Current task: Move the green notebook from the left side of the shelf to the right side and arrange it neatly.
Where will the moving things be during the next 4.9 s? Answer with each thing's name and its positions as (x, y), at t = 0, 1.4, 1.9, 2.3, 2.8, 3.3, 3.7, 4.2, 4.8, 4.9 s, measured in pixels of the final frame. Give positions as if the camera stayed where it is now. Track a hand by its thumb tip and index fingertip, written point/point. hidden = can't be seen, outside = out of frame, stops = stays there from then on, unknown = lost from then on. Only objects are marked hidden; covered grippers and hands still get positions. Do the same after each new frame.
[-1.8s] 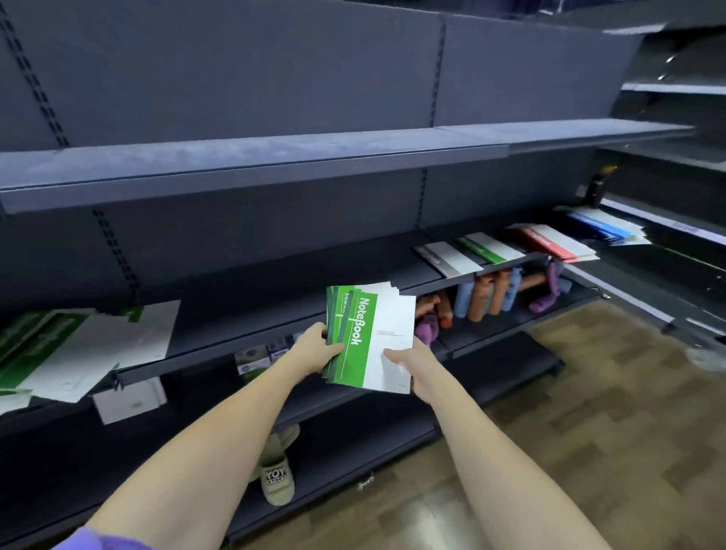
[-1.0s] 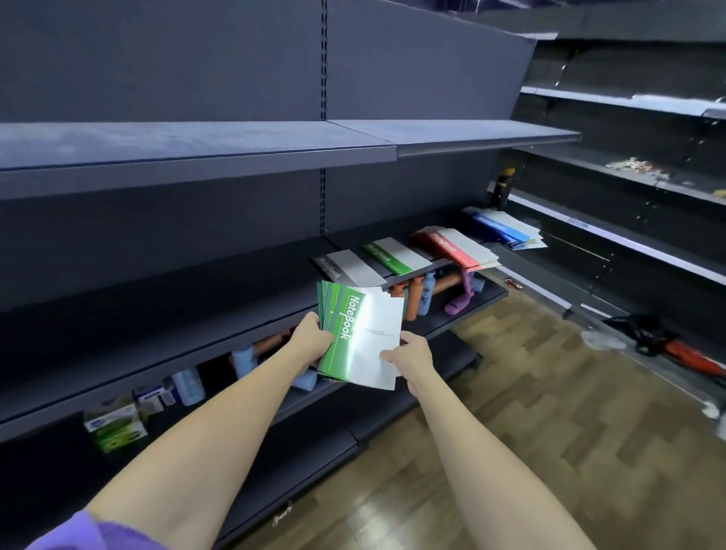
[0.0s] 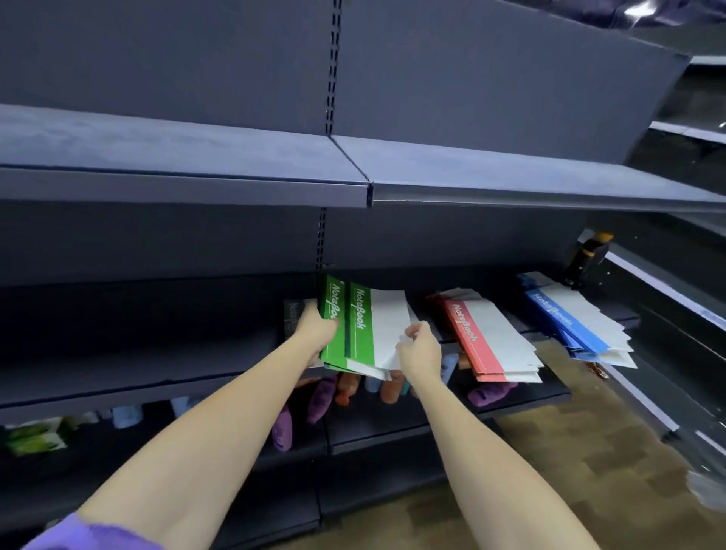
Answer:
green and white notebook: (378, 329) (399, 316) (407, 321) (422, 305) (422, 305) hidden hidden hidden hidden hidden
green and white notebook: (337, 315) (374, 308) (378, 322) (392, 320) (405, 320) (415, 327) (432, 305) (432, 305) hidden hidden
green and white notebook: hidden hidden hidden hidden (350, 299) (348, 319) (366, 317) (388, 321) (402, 326) (403, 328)
green and white notebook: hidden hidden hidden hidden hidden hidden hidden (332, 287) (335, 311) (333, 311)
left hand: (336, 320)/(331, 307) (367, 312)/(350, 303) (345, 312)/(329, 305) (359, 310)/(345, 304) (363, 309)/(343, 304) (332, 310)/(319, 303) (351, 307)/(336, 299) (368, 307)/(346, 292) (346, 306)/(328, 285) (341, 307)/(325, 286)
right hand: (408, 346)/(407, 333) (413, 332)/(422, 320) (428, 333)/(423, 326) (392, 322)/(400, 326) (408, 337)/(416, 330) (433, 332)/(420, 318) (407, 325)/(405, 328) (406, 328)/(418, 322) (434, 329)/(435, 317) (435, 330)/(434, 316)

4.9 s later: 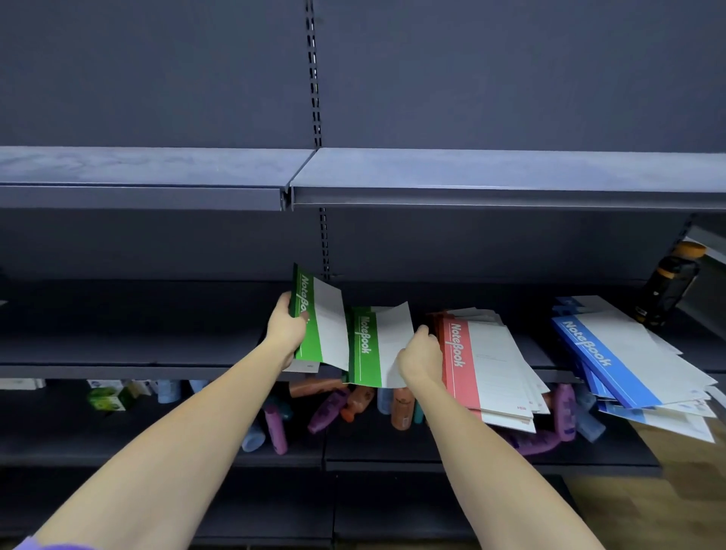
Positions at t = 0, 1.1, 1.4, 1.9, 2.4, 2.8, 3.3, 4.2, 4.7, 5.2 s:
green and white notebook: (380, 345) (362, 383) hidden hidden hidden hidden hidden hidden hidden hidden
green and white notebook: (322, 321) (361, 330) (374, 350) (381, 336) stops
left hand: (304, 314)/(294, 293) (340, 338)/(328, 317) (339, 341)/(336, 324) (302, 348)/(307, 332) (139, 385)/(149, 366) outside outside outside outside outside
right hand: (414, 352)/(419, 335) (394, 356)/(391, 344) (406, 363)/(402, 354) (360, 360)/(365, 352) (193, 387)/(209, 361) (9, 442)/(40, 412) outside outside outside outside

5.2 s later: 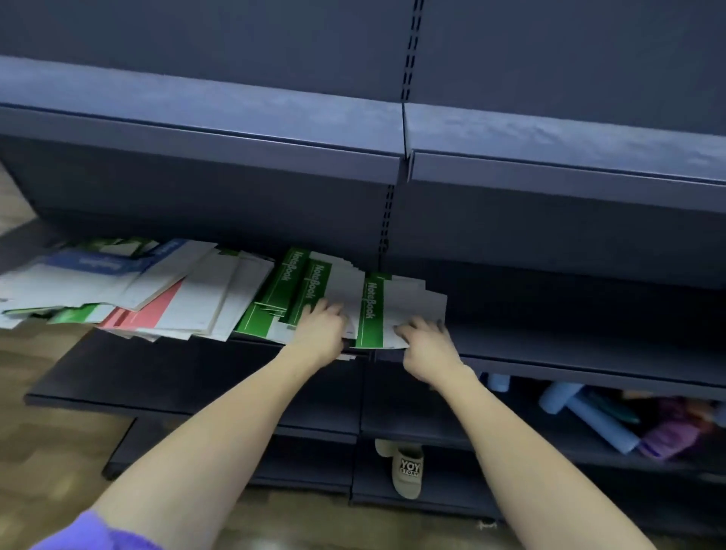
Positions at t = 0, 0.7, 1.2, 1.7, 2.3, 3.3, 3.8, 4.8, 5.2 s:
green and white notebook: (397, 312) (404, 313) (377, 314) (393, 308) (413, 317) (424, 340) (523, 375) outside outside
green and white notebook: (330, 289) (327, 297) (312, 298) (328, 315) (362, 318) (371, 314) (492, 365) hidden hidden
left hand: (333, 336)/(344, 319) (322, 332)/(334, 319) (331, 352)/(324, 290) (326, 350)/(331, 325) (349, 351)/(364, 327) (360, 366)/(395, 343) (426, 390)/(424, 338) outside/(721, 455) outside
right hand: (415, 354)/(398, 329) (409, 346)/(400, 325) (387, 346)/(379, 322) (365, 378)/(404, 326) (427, 356)/(425, 333) (421, 352)/(425, 352) (523, 395)/(528, 373) outside outside

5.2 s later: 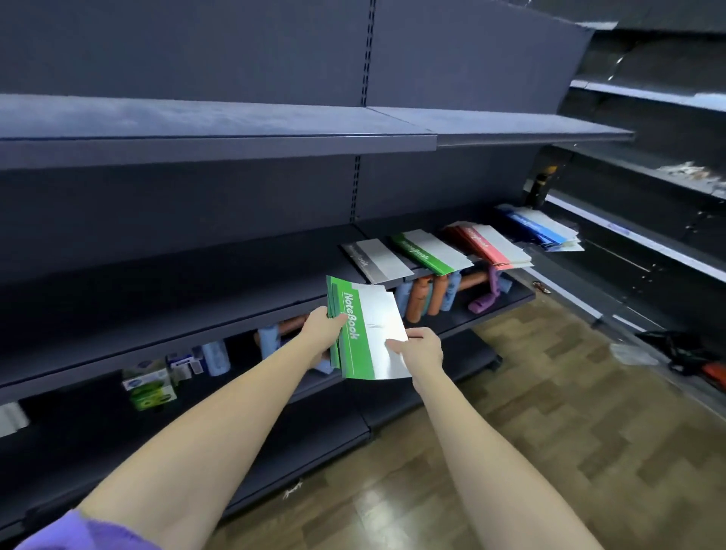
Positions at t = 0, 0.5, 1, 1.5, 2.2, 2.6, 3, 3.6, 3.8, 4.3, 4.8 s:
green and white notebook: (372, 330) (437, 277) (467, 245) (479, 239) (518, 213) (518, 213) hidden hidden hidden hidden hidden
green and white notebook: hidden (419, 214) (526, 187) (563, 197) (618, 196) (614, 207) (624, 186) (624, 186) (624, 186) hidden hidden
green and white notebook: hidden hidden hidden hidden (409, 239) (420, 256) (424, 256) (445, 251) (447, 256) (454, 235) hidden
green and white notebook: hidden hidden hidden hidden hidden hidden hidden (410, 253) (412, 254) (416, 253) (445, 251)
left hand: (343, 314)/(343, 320) (371, 270)/(374, 267) (386, 255)/(386, 253) (395, 250)/(387, 248) (413, 242)/(396, 247) (397, 252)/(398, 256) (404, 253)/(402, 256) (404, 248)/(398, 250) (396, 249)/(397, 252) (404, 245)/(396, 248) (419, 256)/(417, 247)
right hand: (389, 342)/(404, 334) (458, 290)/(463, 283) (476, 254)/(468, 250) (463, 258)/(457, 254) (449, 251)/(451, 245) (465, 256)/(462, 244) (453, 248)/(451, 253) (465, 252)/(459, 247) (465, 253)/(454, 251) (441, 248)/(440, 251) (465, 251)/(458, 249)

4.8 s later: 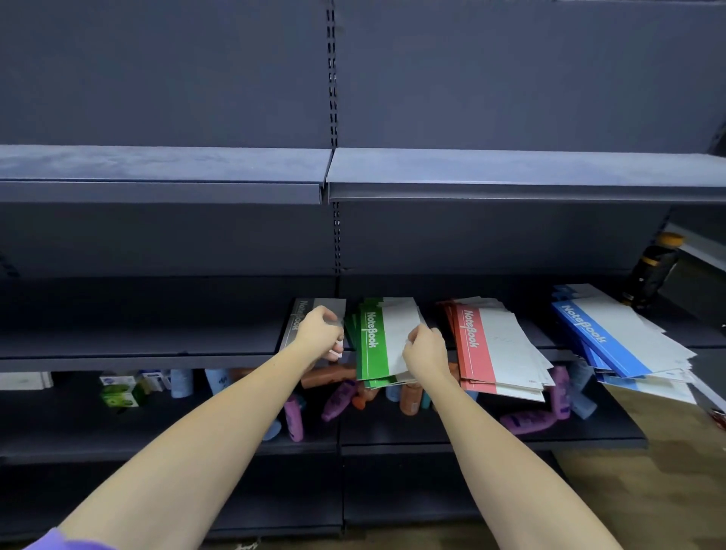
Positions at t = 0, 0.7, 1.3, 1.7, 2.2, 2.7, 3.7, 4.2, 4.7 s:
left hand: (331, 337)/(335, 324) (311, 349)/(318, 337) (90, 393)/(94, 384) outside outside outside outside outside outside
right hand: (417, 345)/(412, 339) (349, 366)/(362, 350) (155, 389)/(167, 368) outside outside outside outside outside outside

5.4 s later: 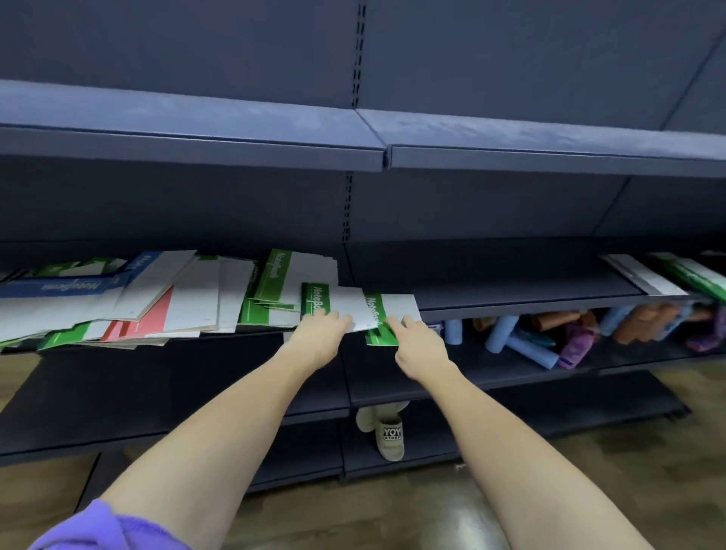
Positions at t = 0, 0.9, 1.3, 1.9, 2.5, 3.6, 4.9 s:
green and white notebook: (392, 315) (706, 364) outside outside outside hidden hidden
green and white notebook: (339, 306) (678, 333) outside outside outside outside hidden
left hand: (321, 331)/(343, 321) (635, 331)/(660, 323) (710, 298)/(721, 291) (690, 248)/(705, 240) (705, 255)/(711, 240) outside (485, 336)/(456, 328)
right hand: (406, 346)/(391, 320) outside/(713, 340) outside outside outside/(724, 283) outside (502, 335)/(483, 316)

